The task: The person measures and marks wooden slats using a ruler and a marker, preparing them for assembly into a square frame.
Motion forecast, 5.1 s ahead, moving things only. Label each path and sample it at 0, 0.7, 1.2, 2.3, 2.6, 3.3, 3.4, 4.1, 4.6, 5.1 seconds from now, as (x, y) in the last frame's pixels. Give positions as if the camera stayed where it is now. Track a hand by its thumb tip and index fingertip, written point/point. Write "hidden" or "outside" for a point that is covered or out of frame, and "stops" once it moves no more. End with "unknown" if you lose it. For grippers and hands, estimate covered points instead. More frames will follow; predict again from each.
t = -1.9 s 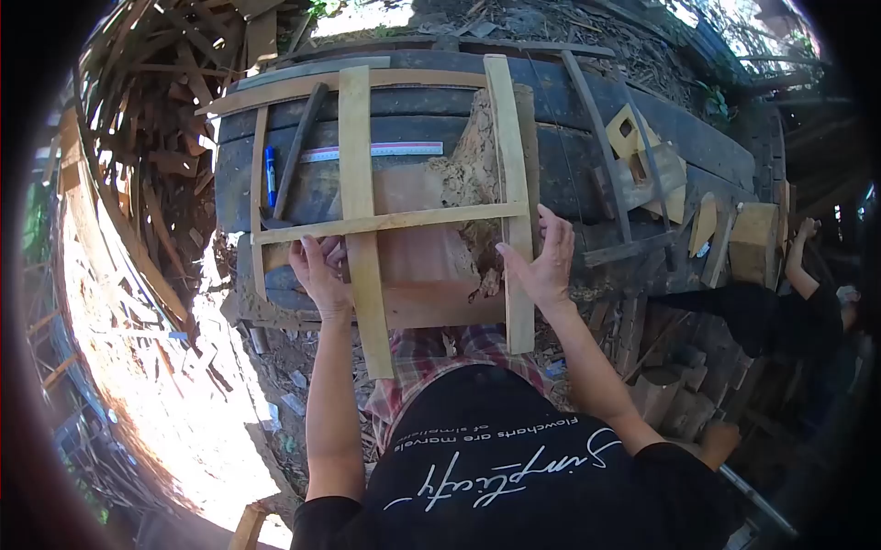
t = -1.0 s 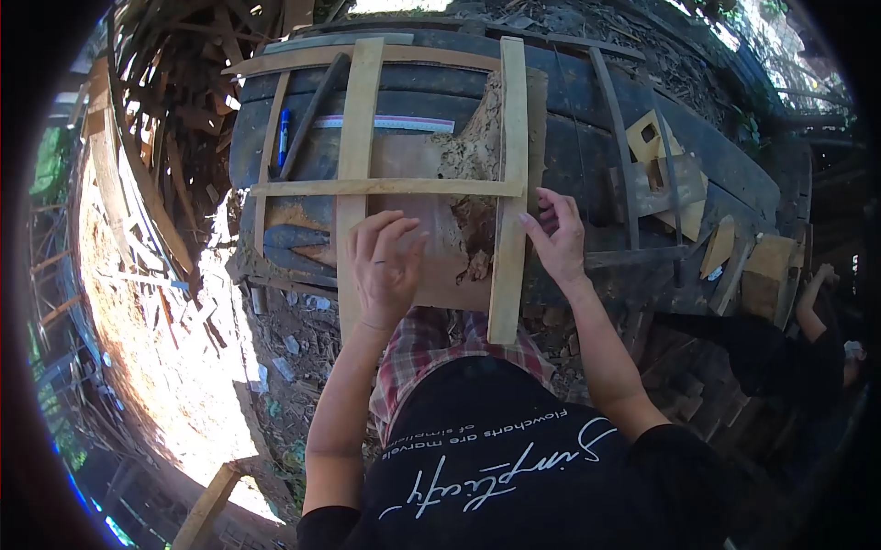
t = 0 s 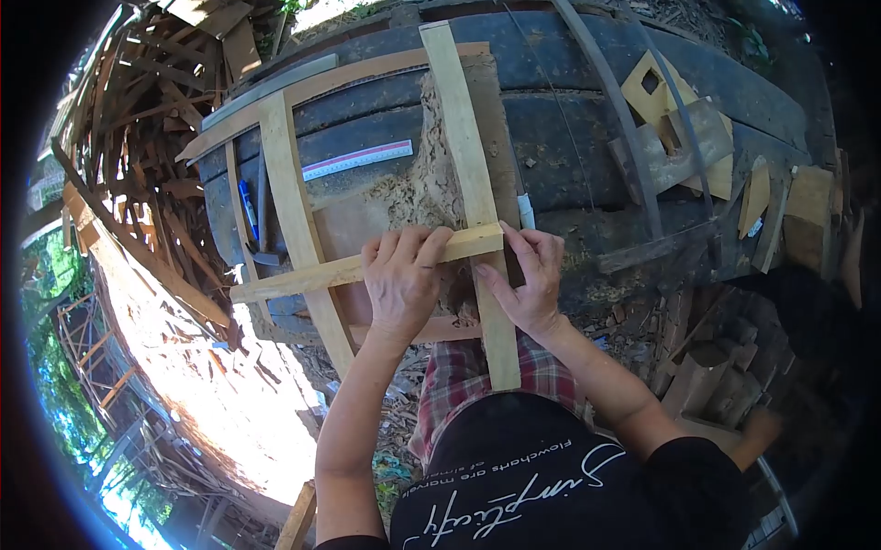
left hand: (438, 259)/(446, 233) (440, 257)/(443, 229) (435, 278)/(421, 244) (388, 416)/(403, 393) (488, 396)/(481, 362) (485, 389)/(473, 363) (469, 385)/(457, 365) (412, 302)/(393, 291) (367, 285)/(374, 278) (372, 273)/(384, 263)
right hand: (485, 268)/(506, 224) (485, 267)/(501, 225) (484, 267)/(505, 225) (478, 269)/(497, 231) (482, 270)/(506, 229) (481, 271)/(500, 233) (483, 270)/(504, 231) (500, 274)/(511, 228) (499, 253)/(497, 212) (502, 248)/(494, 219)

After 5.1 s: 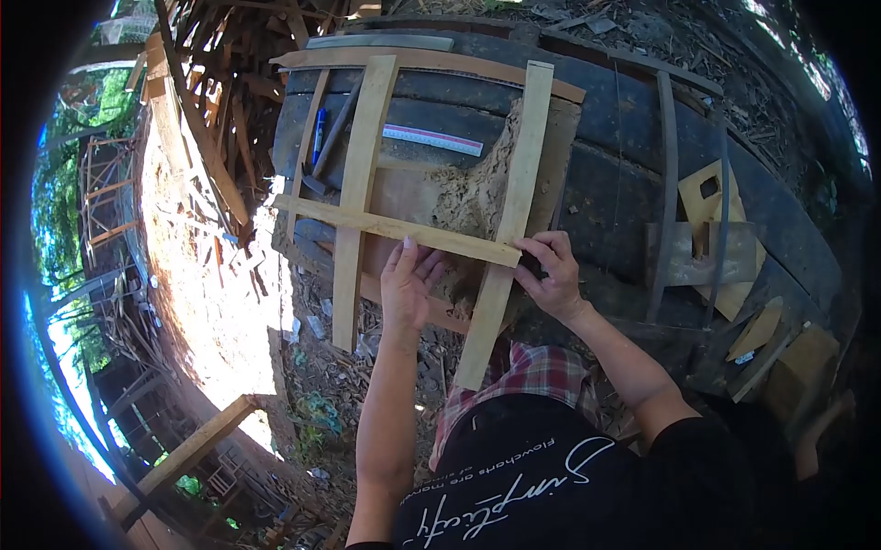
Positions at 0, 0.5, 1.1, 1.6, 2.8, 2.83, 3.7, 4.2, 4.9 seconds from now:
left hand: (406, 240)/(418, 236) (406, 240)/(417, 237) (405, 241)/(419, 236) (404, 241)/(422, 237) (403, 243)/(423, 239) (403, 243)/(423, 239) (403, 243)/(423, 240) (402, 244)/(421, 240) (402, 238)/(401, 228)

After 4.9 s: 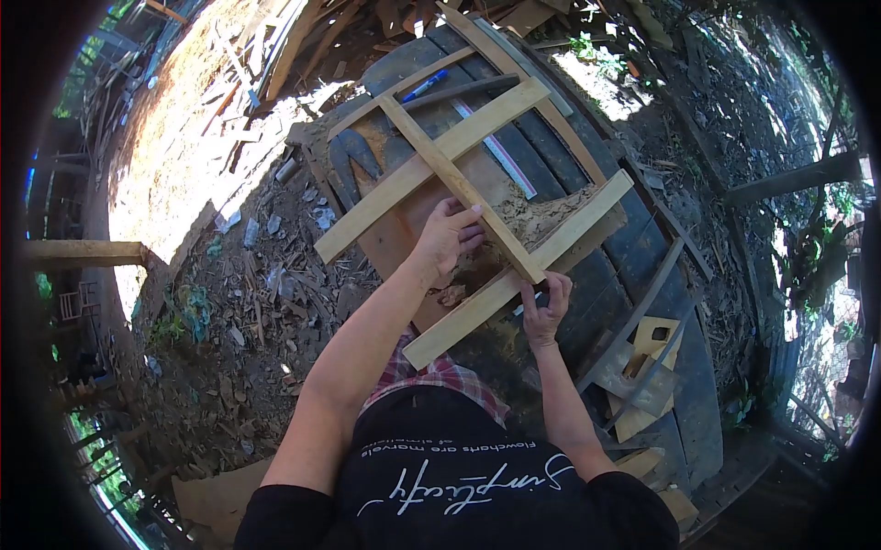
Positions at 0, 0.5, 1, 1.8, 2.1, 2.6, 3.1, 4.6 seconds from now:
wooden slat with an angled end: (458, 184) (454, 192) (453, 193) (454, 196) (454, 197) (456, 203) (454, 200) (454, 192)
left hand: (480, 205)/(469, 200) (481, 214)/(463, 207) (475, 214)/(463, 207) (464, 212)/(466, 222) (468, 214)/(467, 224) (468, 213)/(468, 222) (465, 211)/(465, 221) (465, 211)/(468, 215)

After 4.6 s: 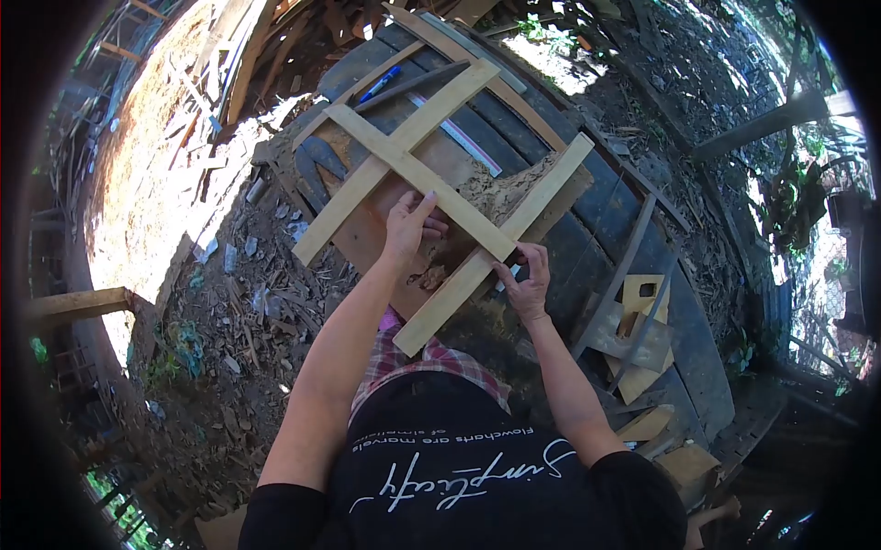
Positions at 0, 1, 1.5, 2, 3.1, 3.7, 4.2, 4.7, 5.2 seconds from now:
left hand: (432, 191)/(436, 196) (369, 280)/(369, 290) (352, 308)/(353, 311) (347, 318)/(347, 316) (314, 328)/(316, 330) (314, 337)/(313, 346) (303, 383)/(310, 378) (307, 388)/(311, 382) (302, 341)/(301, 337)
right hand: (496, 263)/(516, 243) (509, 275)/(526, 277) (512, 332)/(518, 332) (479, 359)/(484, 356) (420, 388)/(430, 383) (380, 384)/(391, 379) (351, 403)/(360, 397) (362, 381)/(372, 377) (359, 379)/(370, 377)

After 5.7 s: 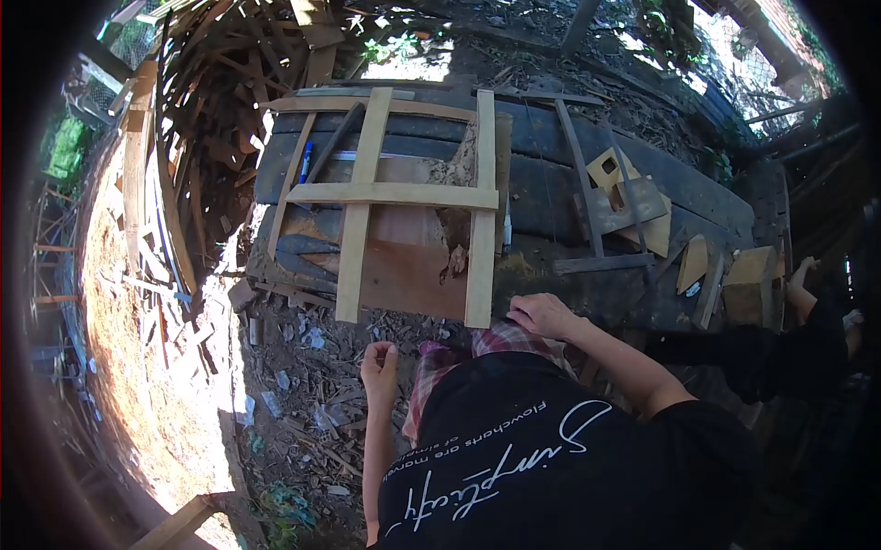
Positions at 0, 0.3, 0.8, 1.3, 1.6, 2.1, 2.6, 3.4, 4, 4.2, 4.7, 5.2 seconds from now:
left hand: (392, 348)/(392, 349) (421, 328)/(419, 326) (436, 348)/(432, 347) (447, 359)/(443, 355) (450, 354)/(446, 351) (457, 342)/(452, 339) (453, 339)/(449, 337) (452, 339)/(448, 337) (455, 344)/(451, 343) (455, 330)/(452, 329) (437, 297)/(436, 300) (441, 309)/(438, 309)
right hand: (513, 317)/(519, 313) (521, 289)/(526, 285) (514, 209)/(522, 206) (514, 197)/(521, 196) (522, 200)/(521, 201) (509, 231)/(508, 231) (504, 222)/(499, 225) (500, 237)/(502, 237) (499, 230)/(501, 229) (497, 237)/(497, 231) (502, 238)/(498, 237) (505, 238)/(502, 239)

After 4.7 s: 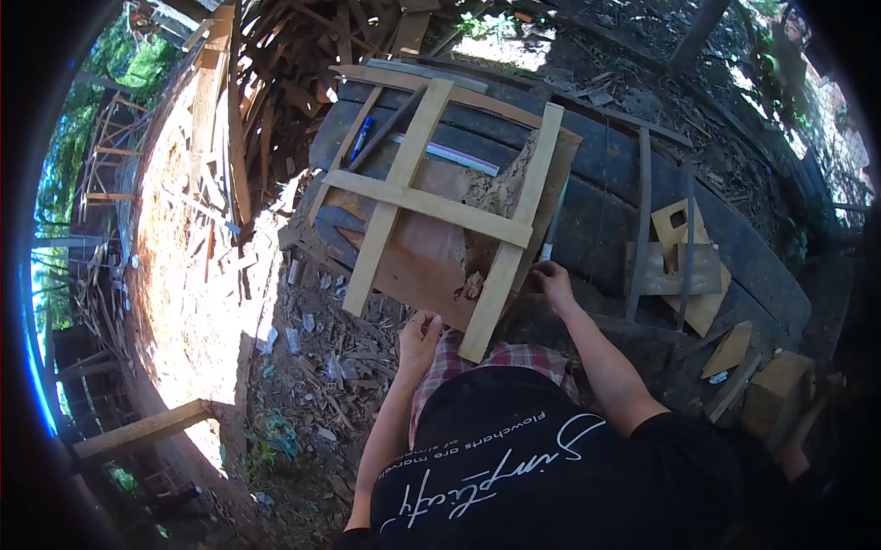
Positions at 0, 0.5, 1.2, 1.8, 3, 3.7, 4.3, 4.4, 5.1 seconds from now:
blue marker: (362, 136) (362, 136) (362, 136) (362, 136) (362, 136) (362, 136) (362, 136) (364, 130) (358, 169)
left hand: (437, 319)/(437, 320) (441, 329)/(440, 328) (450, 330)/(447, 327) (425, 325)/(423, 326) (329, 234)/(333, 239) (341, 191)/(340, 194) (359, 144)/(351, 140) (360, 142)/(352, 138) (340, 185)/(343, 175)
right hand: (534, 270)/(531, 267) (535, 272)/(532, 271) (551, 283)/(549, 281) (544, 278)/(542, 276) (538, 276)/(535, 276) (528, 274)/(529, 271) (532, 277)/(536, 275) (529, 276)/(534, 273) (479, 247)/(479, 240)

